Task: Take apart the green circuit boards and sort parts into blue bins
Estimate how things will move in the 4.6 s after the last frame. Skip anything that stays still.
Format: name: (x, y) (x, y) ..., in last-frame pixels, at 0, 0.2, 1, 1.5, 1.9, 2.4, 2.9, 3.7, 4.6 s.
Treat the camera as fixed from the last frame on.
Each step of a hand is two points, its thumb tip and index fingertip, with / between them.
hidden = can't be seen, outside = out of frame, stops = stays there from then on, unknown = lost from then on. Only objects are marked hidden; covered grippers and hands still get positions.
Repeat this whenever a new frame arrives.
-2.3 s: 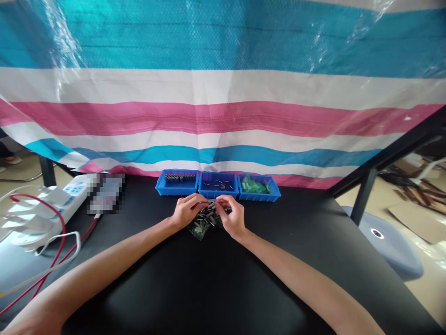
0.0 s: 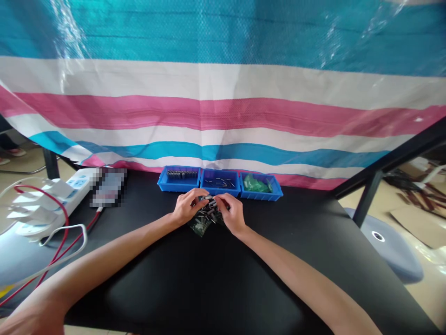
small circuit board with black cylindrical component: (210, 198) (210, 197) (209, 199) (209, 199) (209, 199) (192, 172) (187, 170) (185, 171) hidden
left hand: (207, 200)/(207, 196) (207, 200)/(204, 195) (205, 200)/(207, 194) (206, 202)/(207, 194) (208, 202)/(209, 196) (193, 174)/(193, 169) (189, 172)/(188, 172) (184, 175)/(184, 171) (195, 211)/(194, 216)

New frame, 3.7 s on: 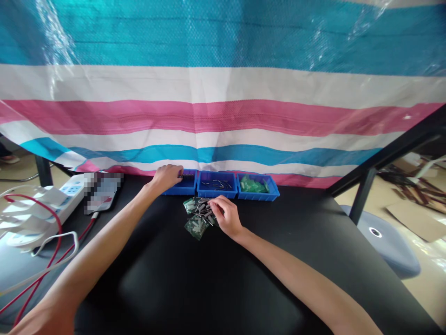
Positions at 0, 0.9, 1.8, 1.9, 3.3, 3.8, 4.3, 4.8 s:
small green circuit board with capacitor: (190, 206) (196, 209) (209, 200) (209, 201) (201, 199) (207, 201) stops
left hand: (181, 178)/(181, 175) (192, 215)/(192, 220) (205, 201)/(207, 200) (206, 202)/(207, 199) (199, 201)/(204, 195) (205, 203)/(205, 199) stops

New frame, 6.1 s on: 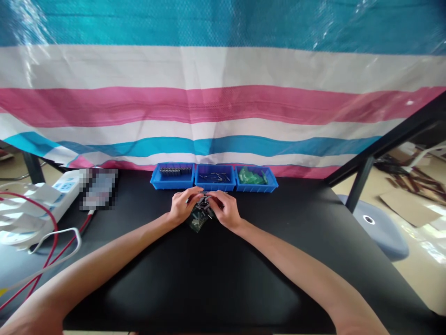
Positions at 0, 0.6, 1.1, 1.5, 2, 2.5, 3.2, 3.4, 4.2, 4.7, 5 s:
small green circuit board with capacitor: (204, 195) (199, 195) (193, 196) (191, 197) stops

